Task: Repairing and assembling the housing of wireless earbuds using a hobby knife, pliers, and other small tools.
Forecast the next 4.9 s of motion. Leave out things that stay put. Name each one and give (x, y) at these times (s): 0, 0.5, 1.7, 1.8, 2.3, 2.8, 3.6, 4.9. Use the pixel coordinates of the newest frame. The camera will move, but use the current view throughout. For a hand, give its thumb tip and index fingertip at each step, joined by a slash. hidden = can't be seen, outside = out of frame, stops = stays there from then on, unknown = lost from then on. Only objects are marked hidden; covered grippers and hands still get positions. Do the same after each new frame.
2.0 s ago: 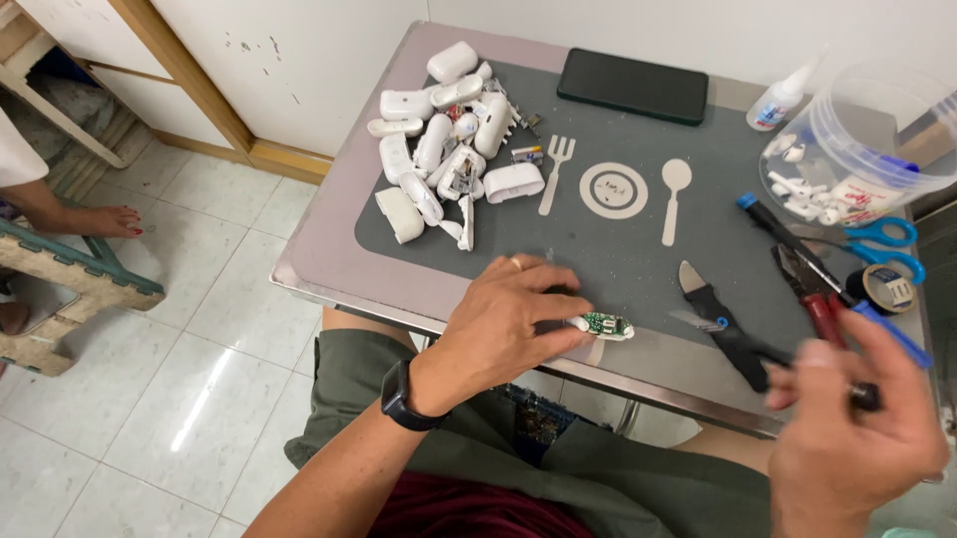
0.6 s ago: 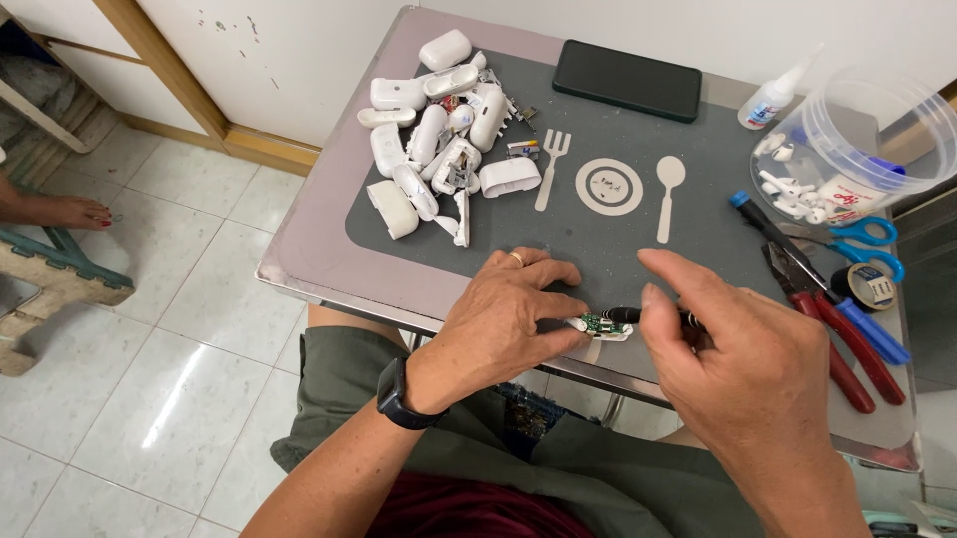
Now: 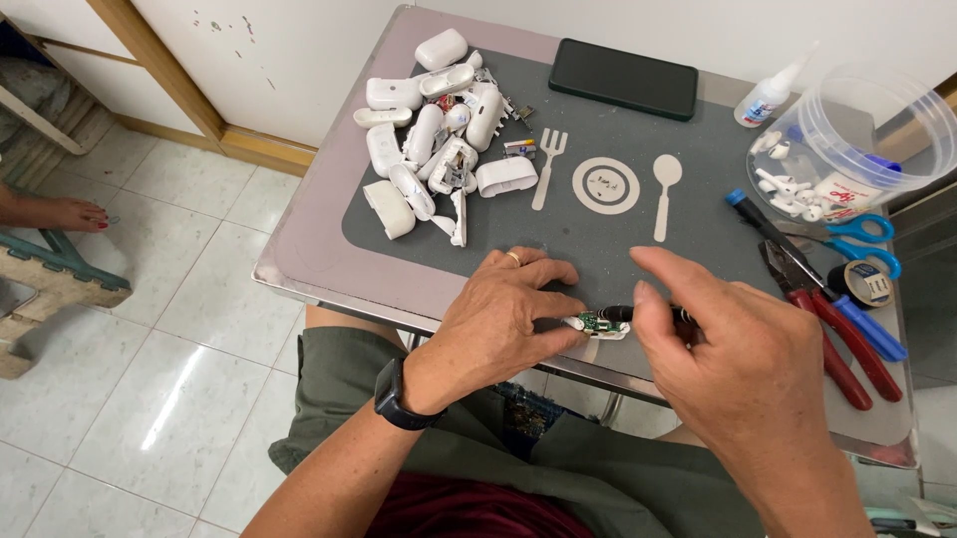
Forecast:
black precision screwdriver: (631, 314) (611, 284) (607, 281) hidden hidden hidden (598, 281) hidden
right hand: (654, 282)/(640, 259) (607, 281)/(562, 227) (599, 274)/(564, 224) (583, 261)/(572, 247) (612, 260)/(566, 225) (577, 268)/(567, 236) (602, 284)/(556, 226) (578, 274)/(575, 238)

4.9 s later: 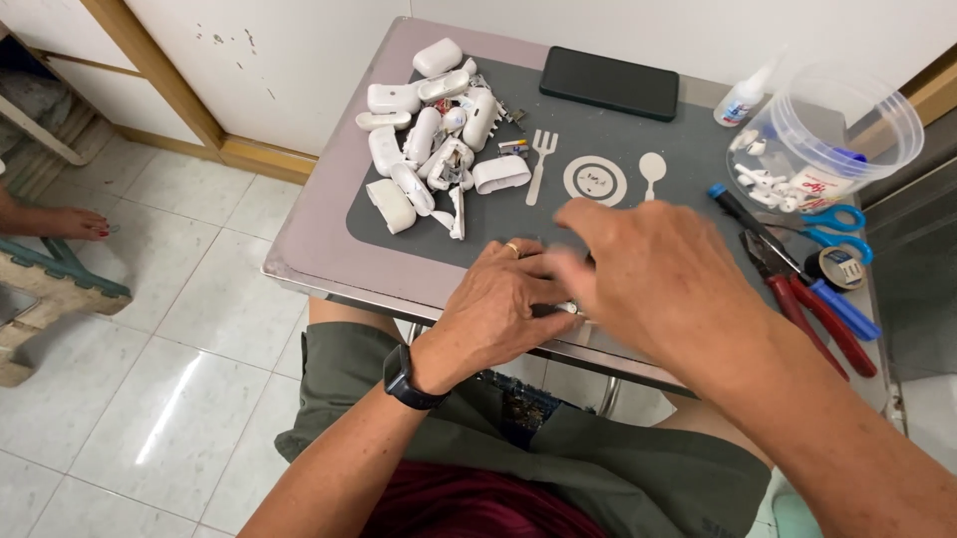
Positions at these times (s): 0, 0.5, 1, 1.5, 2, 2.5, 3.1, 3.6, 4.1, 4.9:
white earbud case insert with green circuit board: (571, 308) (575, 306) (587, 308) (586, 307) (587, 308) (585, 309) (598, 309) (591, 285) (586, 305) (583, 307)
black precision screwdriver: hidden (597, 261) (602, 273) (616, 264) (615, 264) (614, 265) (746, 274) (792, 330) (717, 327) (675, 311)
left hand: (575, 314)/(568, 316) (574, 311)/(574, 313) (576, 317)/(575, 302) (578, 316)/(579, 297) (579, 318)/(582, 298) (577, 317)/(578, 299) (602, 319)/(605, 290) (602, 314)/(614, 258) (599, 320)/(600, 285) (593, 320)/(601, 289)
right hand: (568, 259)/(564, 227) (587, 274)/(550, 220) (614, 257)/(574, 217) (601, 259)/(581, 215) (589, 260)/(584, 212) (613, 269)/(562, 206) (753, 284)/(755, 262) (825, 322)/(873, 293) (722, 295)/(731, 288) (679, 286)/(697, 265)

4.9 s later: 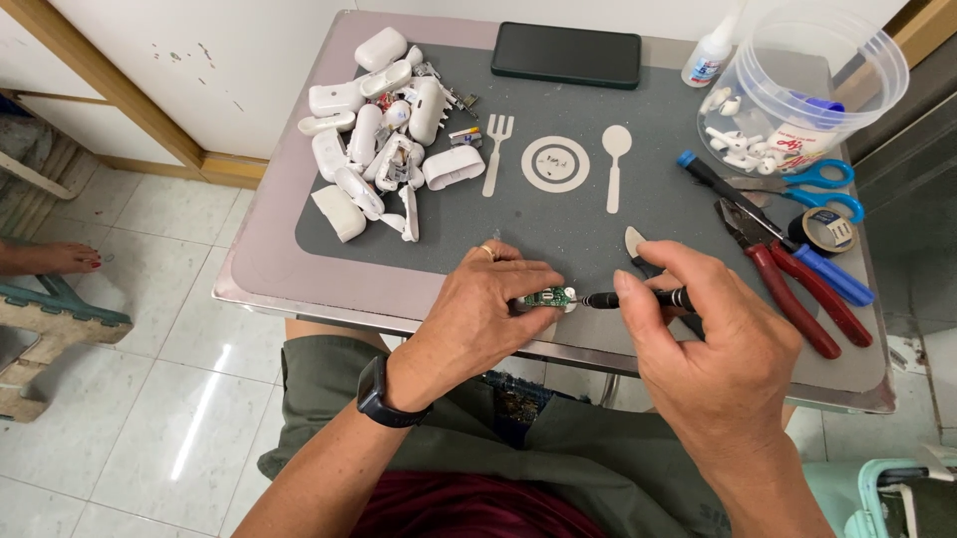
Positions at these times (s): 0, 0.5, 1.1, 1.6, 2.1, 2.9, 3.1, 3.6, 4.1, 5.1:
black precision screwdriver: (628, 299) hidden hidden (606, 260) (613, 264) (637, 294) (630, 301) (629, 291) (613, 258) (594, 264)
left hand: (557, 312)/(564, 277) (564, 311)/(570, 283) (577, 301)/(568, 302) (571, 309)/(579, 287) (566, 311)/(572, 279) (561, 303)/(561, 280) stops
right hand: (632, 271)/(647, 247) (585, 275)/(565, 245) (580, 273)/(560, 231) (579, 251)/(597, 241) (596, 253)/(593, 241) (647, 268)/(650, 240) (648, 276)/(653, 246) (635, 266)/(642, 250) (597, 254)/(592, 216) (581, 266)/(567, 224)

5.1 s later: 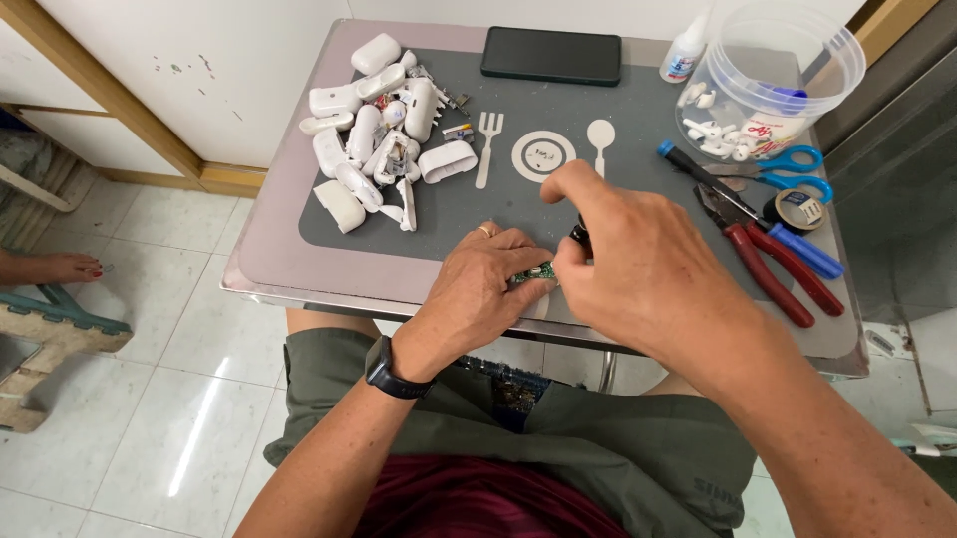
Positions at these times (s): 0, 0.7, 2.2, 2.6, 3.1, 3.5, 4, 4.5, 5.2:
white earbud case insert with green circuit board: (534, 273) (535, 274) (537, 272) (532, 274) (535, 273) (538, 270) (536, 263) (532, 262) (554, 255)
black precision screwdriver: (579, 239) (582, 231) (574, 236) (568, 241) (573, 251) (585, 240) (628, 248) (616, 248) (616, 248)
left hand: (552, 279)/(552, 266) (548, 279)/(548, 270) (553, 276)/(554, 268) (552, 276)/(557, 267) (553, 280)/(558, 258) (554, 286)/(553, 241) (545, 274)/(553, 247) (534, 270)/(547, 244) (540, 269)/(554, 247)
right hand: (566, 241)/(553, 204) (561, 234)/(553, 201) (570, 238)/(539, 207) (561, 249)/(536, 207) (565, 224)/(567, 204) (595, 250)/(545, 204) (629, 258)/(626, 245) (558, 273)/(559, 270) (603, 268)/(588, 276)

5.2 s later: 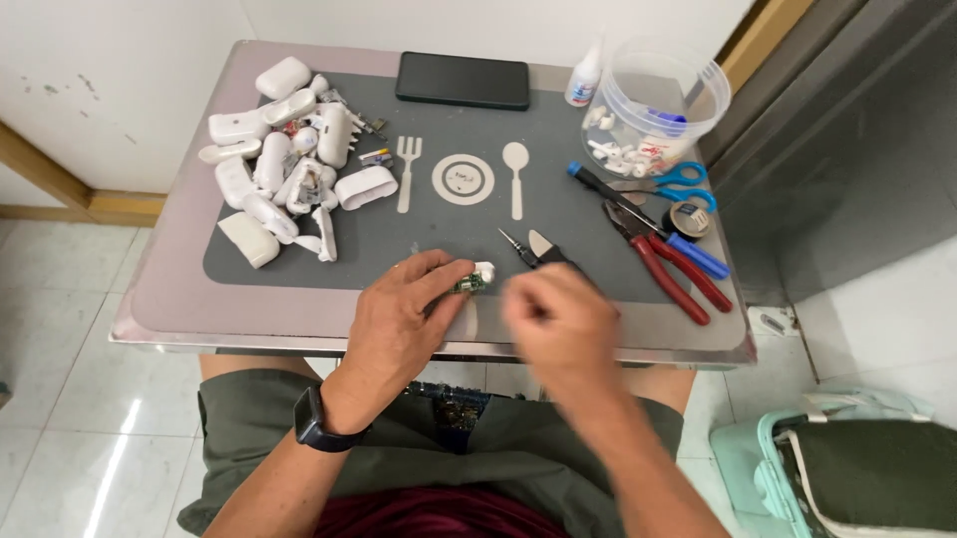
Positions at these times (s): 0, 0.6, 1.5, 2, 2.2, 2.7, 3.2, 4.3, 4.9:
white earbud case insert with green circuit board: (471, 278) (435, 264) (400, 244) (399, 248) (401, 250) (406, 251) (408, 253) (410, 256) (417, 260)
red-handled pliers: (652, 248) (645, 247) (444, 348) (449, 336) (452, 335) (451, 337) (457, 337) (456, 342) (466, 343)
left hand: (460, 293)/(471, 271) (439, 284)/(441, 242) (399, 260)/(394, 221) (398, 265)/(396, 225) (399, 265)/(397, 225) (403, 266)/(401, 225) (403, 269)/(397, 217) (405, 270)/(395, 212) (411, 273)/(407, 218)
right hand: (518, 289)/(503, 297) (666, 296)/(670, 256) (437, 381)/(416, 359) (445, 374)/(420, 354) (449, 376)/(423, 356) (455, 381)/(420, 368) (465, 379)/(426, 370) (464, 387)/(427, 377) (475, 383)/(435, 378)

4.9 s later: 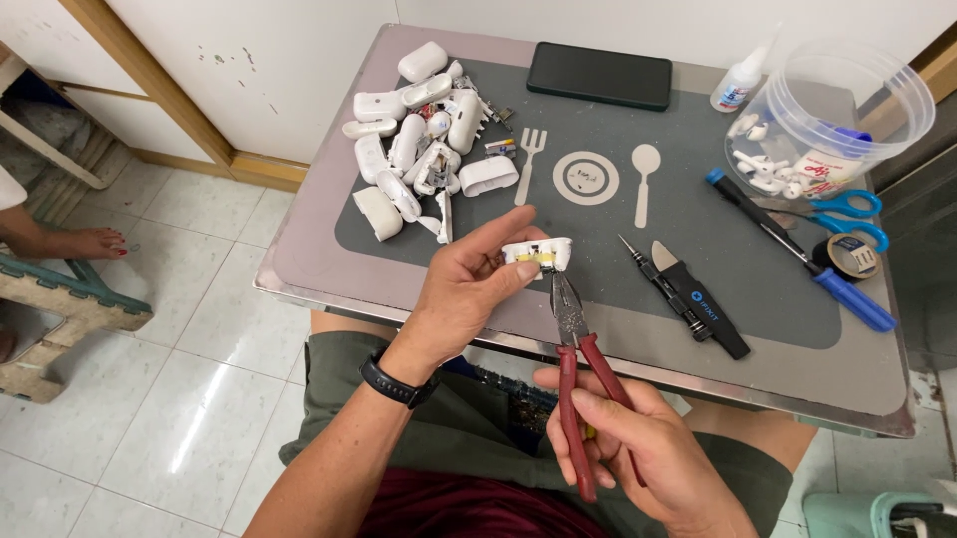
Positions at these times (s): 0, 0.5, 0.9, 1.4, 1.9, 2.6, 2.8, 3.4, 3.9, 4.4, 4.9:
white earbud case insert with green circuit board: (537, 256) (520, 239) (518, 248) (512, 250) (515, 257) (521, 259) (516, 253) (535, 255) (570, 285) (570, 287) (569, 295)
red-handled pliers: (577, 348) (625, 363) (590, 375) (546, 353) (552, 350) (565, 352) (570, 351) (756, 288) (769, 288) stops
left hand: (530, 268)/(531, 211) (518, 251)/(518, 217) (525, 265)/(523, 222) (522, 272)/(520, 230) (526, 278)/(526, 235) (533, 281)/(532, 239) (527, 278)/(522, 233) (537, 260)/(546, 235) (575, 319)/(571, 262) (578, 318)/(573, 257) (572, 316)/(591, 269)
right hand: (578, 391)/(534, 377) (606, 405)/(585, 371) (587, 419)/(558, 391) (543, 394)/(512, 370) (551, 397)/(517, 376) (566, 391)/(524, 383) (580, 393)/(561, 378) (741, 308)/(766, 297) (600, 311)/(596, 300) (609, 307)/(601, 296) (572, 321)/(607, 280)

